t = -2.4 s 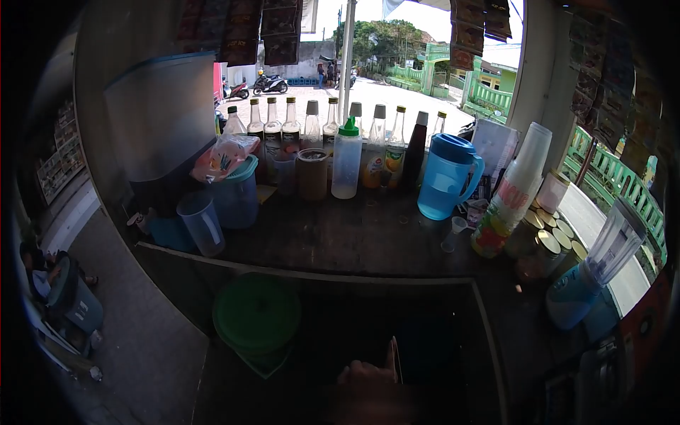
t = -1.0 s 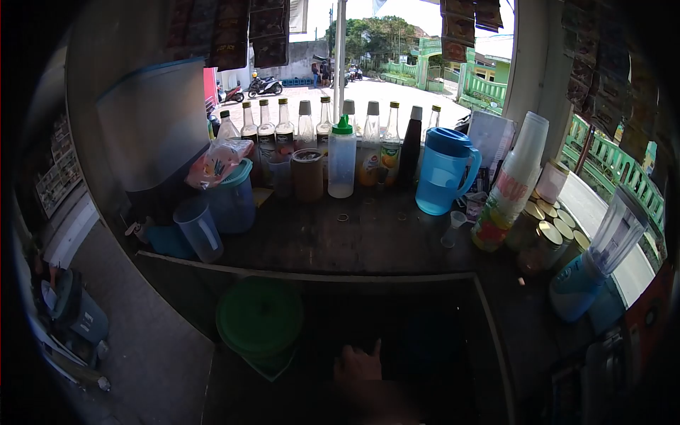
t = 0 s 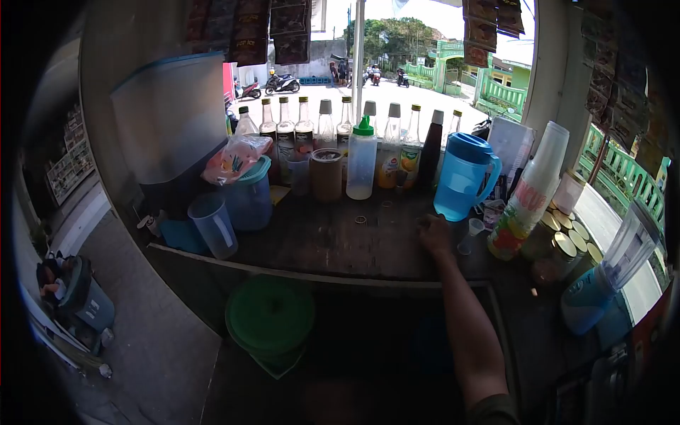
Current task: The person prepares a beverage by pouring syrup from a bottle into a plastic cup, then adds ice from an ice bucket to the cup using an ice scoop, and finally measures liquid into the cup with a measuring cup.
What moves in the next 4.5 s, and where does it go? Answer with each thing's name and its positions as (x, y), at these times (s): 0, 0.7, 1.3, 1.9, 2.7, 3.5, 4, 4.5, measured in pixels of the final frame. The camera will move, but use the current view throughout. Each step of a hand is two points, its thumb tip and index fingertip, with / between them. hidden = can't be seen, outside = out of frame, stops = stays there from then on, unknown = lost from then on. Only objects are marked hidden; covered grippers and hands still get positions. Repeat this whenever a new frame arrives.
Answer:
thin rubber band: (361, 220) (362, 219) (359, 222) (365, 287) hidden hidden hidden hidden
left hand: (354, 392)/(350, 389) (361, 227)/(359, 220) (357, 222)/(355, 221) (355, 281)/(354, 278) (350, 394)/(355, 391) (360, 390)/(361, 382) (335, 383)/(356, 382) (336, 385)/(349, 389)
right hand: (418, 227)/(422, 220) (385, 206)/(389, 201) (382, 183)/(379, 182) (373, 337)/(368, 333) (359, 400)/(355, 396) (360, 401)/(362, 386) (356, 400)/(353, 394) (346, 411)/(345, 405)

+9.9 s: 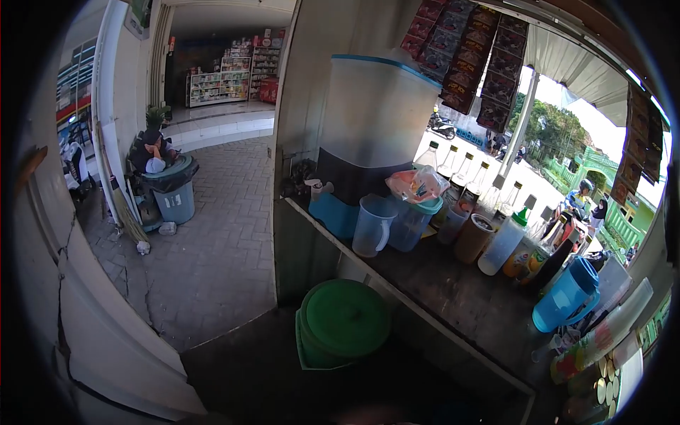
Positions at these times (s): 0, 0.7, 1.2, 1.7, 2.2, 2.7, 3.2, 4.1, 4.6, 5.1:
left hand: (371, 406)/(389, 415) (368, 413)/(385, 422) outside outside outside unknown
right hand: (394, 424)/outside outside outside outside outside unknown

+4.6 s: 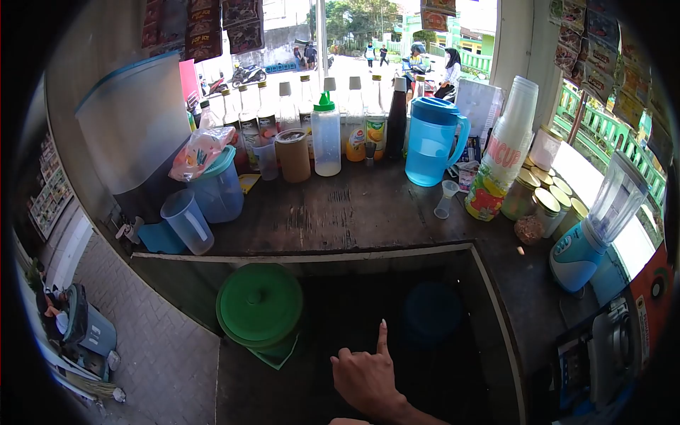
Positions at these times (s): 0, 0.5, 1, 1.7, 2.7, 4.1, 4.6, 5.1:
left hand: outside (301, 355)/(328, 346) (314, 361)/(343, 349) (339, 380)/(354, 393) (382, 390)/(378, 385) outside/(412, 418) (301, 368)/(317, 370) (294, 369)/(311, 369)
right hand: (336, 359)/(352, 369) (356, 372)/(357, 363) (344, 387)/(350, 386) (357, 400)/(350, 392) (352, 402)/(344, 388) (339, 350)/(356, 359) (338, 370)/(346, 367) (326, 416)/(316, 404)

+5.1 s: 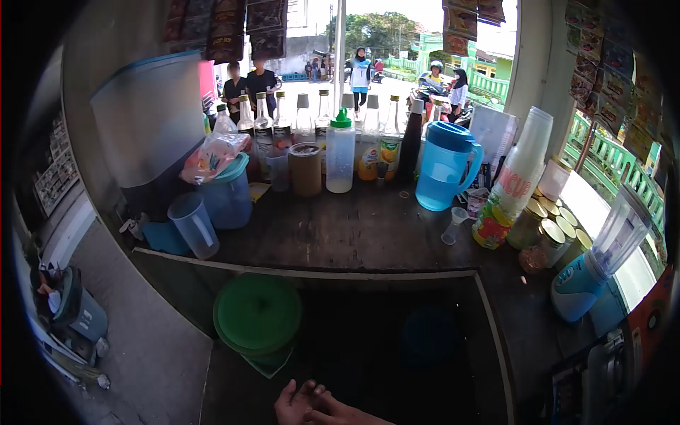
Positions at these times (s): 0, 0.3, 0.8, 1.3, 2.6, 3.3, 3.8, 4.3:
left hand: (289, 382)/(306, 383) (314, 400)/(329, 391) (339, 418)/(342, 424) (370, 404)/(363, 399) (379, 408)/(374, 390) (215, 306)/(199, 296) (222, 245)/(187, 237) unknown
right hand: outside/(309, 418) outside/(318, 421) outside (336, 424)/(328, 408) (333, 370)/(342, 362) (367, 404)/(395, 386) (371, 384)/(398, 377) unknown

